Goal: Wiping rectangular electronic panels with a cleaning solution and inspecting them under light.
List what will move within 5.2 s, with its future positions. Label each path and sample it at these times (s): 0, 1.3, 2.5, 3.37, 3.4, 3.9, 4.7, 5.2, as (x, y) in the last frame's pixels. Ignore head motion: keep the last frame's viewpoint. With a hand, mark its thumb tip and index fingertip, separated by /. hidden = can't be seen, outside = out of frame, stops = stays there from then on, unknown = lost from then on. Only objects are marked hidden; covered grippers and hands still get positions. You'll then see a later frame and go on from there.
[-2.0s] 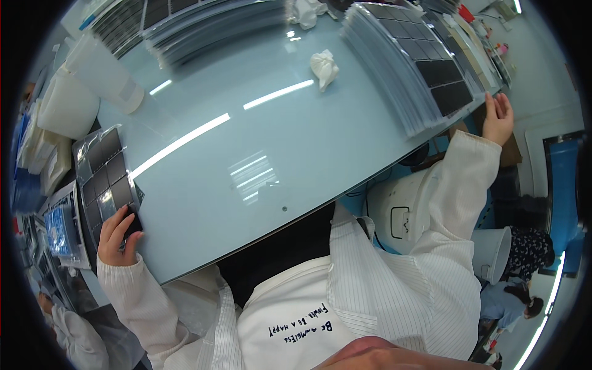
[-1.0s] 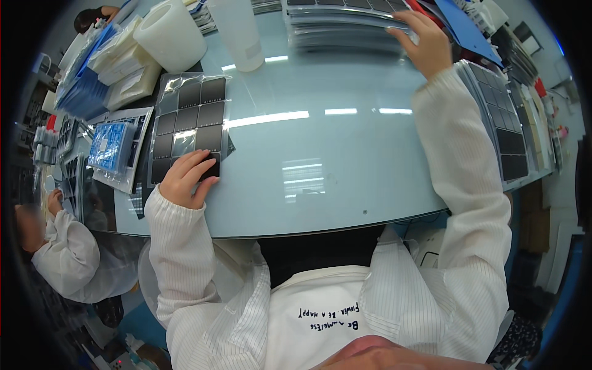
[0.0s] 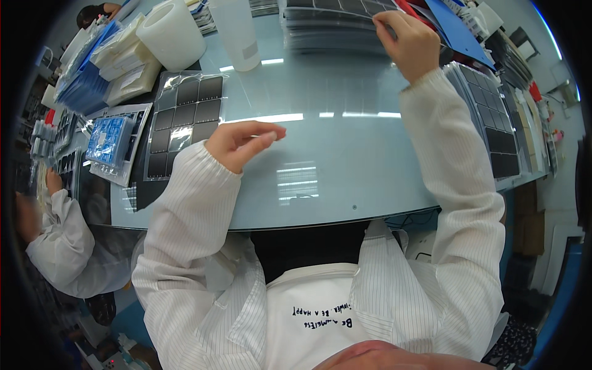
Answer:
clear sheet of dark rectangular panels: (338, 8) (320, 160) (309, 176) (314, 170) (314, 169) (303, 168) (315, 158) (317, 155)
single small dark rectangular panel: hidden (270, 107) (262, 129) (255, 112) (255, 111) (227, 105) (214, 112) (216, 114)
left hand: (269, 139)/(278, 132) (242, 113)/(251, 93) (241, 104)/(254, 118) (241, 122)/(271, 102) (250, 124)/(272, 99) (230, 92)/(238, 72) (245, 112)/(236, 87) (246, 114)/(235, 89)
right hand: (378, 23)/(378, 17) (377, 128)/(376, 136) (372, 145)/(375, 151) (372, 145)/(360, 129) (372, 145)/(360, 129) (367, 144)/(356, 135) (381, 137)/(371, 123) (382, 139)/(377, 130)

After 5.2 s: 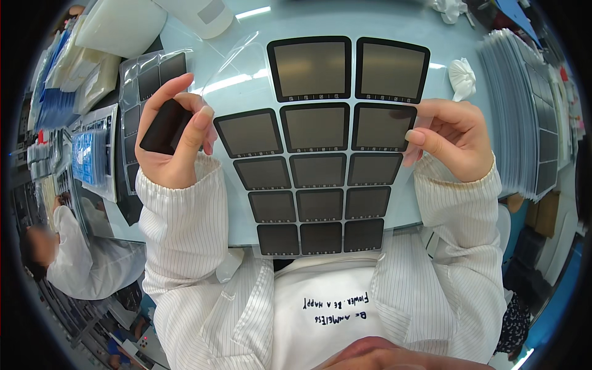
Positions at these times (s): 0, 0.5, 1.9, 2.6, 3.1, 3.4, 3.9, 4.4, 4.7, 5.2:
clear sheet of dark rectangular panels: (318, 170) (317, 171) (342, 160) (340, 162) (347, 157) (367, 126) (358, 116) (356, 117) (356, 117) (378, 92)
single small dark rectangular panel: (166, 128) (166, 128) (204, 142) (200, 148) (202, 145) (224, 157) (209, 148) stops
left hand: (208, 115)/(188, 78) (207, 114)/(188, 78) (243, 141)/(226, 78) (239, 148)/(216, 76) (236, 143)/(226, 73) (259, 163)/(251, 93) (244, 152)/(233, 89) (243, 152)/(232, 89) (245, 153)/(233, 90) (244, 153)/(241, 93)
right hand: (415, 136)/(409, 120) (419, 136)/(404, 104) (456, 95)/(443, 77) (456, 91)/(444, 72) (461, 88)/(449, 66) (481, 83)/(472, 57) (490, 85)/(475, 54) (487, 84)/(473, 54) (485, 82)/(471, 52) (502, 83)/(488, 56)

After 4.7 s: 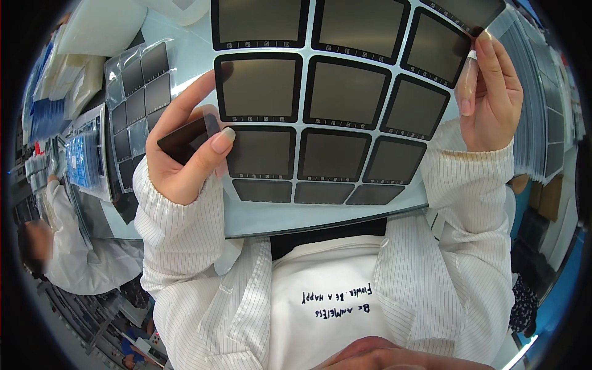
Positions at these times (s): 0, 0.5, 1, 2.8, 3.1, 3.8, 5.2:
clear sheet of dark rectangular panels: (346, 92) (370, 64) (374, 52) (371, 51) (369, 52) (364, 52) (361, 54)
left hand: (226, 141)/(212, 76) (224, 141)/(220, 78) (216, 131)/(217, 76) (214, 129)/(218, 88) stops
right hand: (489, 55)/(472, 23) (508, 57)/(490, 28) (512, 60)/(499, 34) (511, 60)/(496, 34) (511, 59)/(496, 33) (505, 54)/(487, 28) (506, 56)/(489, 28)

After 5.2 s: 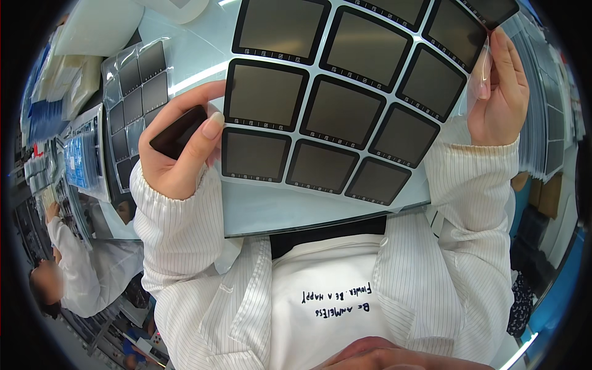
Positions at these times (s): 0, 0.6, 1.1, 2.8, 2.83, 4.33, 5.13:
clear sheet of dark rectangular panels: (365, 49) (365, 48) (361, 48) (335, 22) (336, 22) (338, 31) (329, 84)
single small dark rectangular panel: (179, 132) (180, 131) (180, 131) (175, 122) (175, 122) (182, 130) (214, 127)
left hand: (213, 122)/(221, 87) (214, 122)/(220, 86) (215, 123)/(221, 87) (212, 103)/(214, 76) (212, 104)/(214, 77) (222, 120)/(224, 88) (247, 128)/(245, 88)
right hand: (508, 53)/(491, 26) (506, 52)/(490, 26) (506, 51)/(489, 25) (437, 45)/(426, 17) (439, 43)/(427, 16) (447, 34)/(426, 2) (414, 69)/(404, 41)

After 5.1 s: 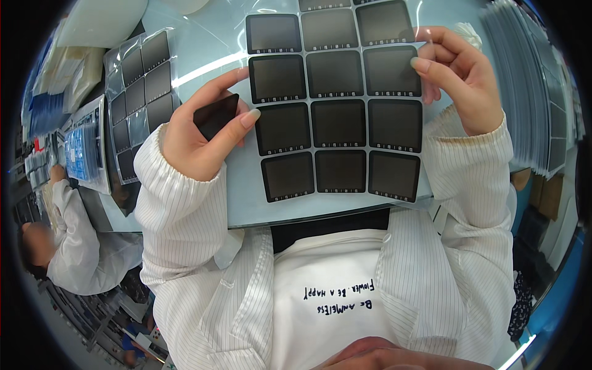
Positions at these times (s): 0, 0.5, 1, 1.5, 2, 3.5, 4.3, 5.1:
clear sheet of dark rectangular panels: (334, 74) (327, 78) (332, 77) (332, 75) (334, 78) (331, 81) (333, 82) (331, 96)
single small dark rectangular panel: (216, 116) (212, 113) (201, 108) (198, 108) (198, 109) (206, 113) (210, 116) (207, 109)
left hand: (250, 117)/(249, 78) (245, 116)/(243, 76) (233, 108)/(238, 69) (228, 107)/(234, 68) (227, 115)/(233, 68) (237, 118)/(244, 70) (241, 118)/(247, 75) (245, 107)/(245, 86)
right hand: (420, 61)/(410, 34) (412, 55)/(400, 40) (427, 51)/(409, 27) (433, 48)/(414, 25) (435, 50)/(417, 26) (422, 58)/(414, 30) stops

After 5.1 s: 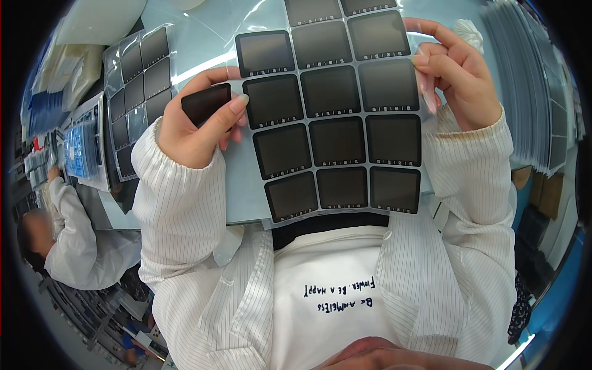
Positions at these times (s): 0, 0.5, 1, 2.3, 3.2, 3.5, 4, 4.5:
left hand: (245, 102)/(245, 82) (226, 98)/(232, 68) (227, 102)/(231, 63) (227, 106)/(229, 63) (227, 109)/(228, 65) (227, 108)/(229, 63) stops
right hand: (421, 55)/(402, 25) (433, 51)/(406, 27) (426, 58)/(404, 32) (416, 66)/(400, 35) (412, 72)/(399, 37) stops

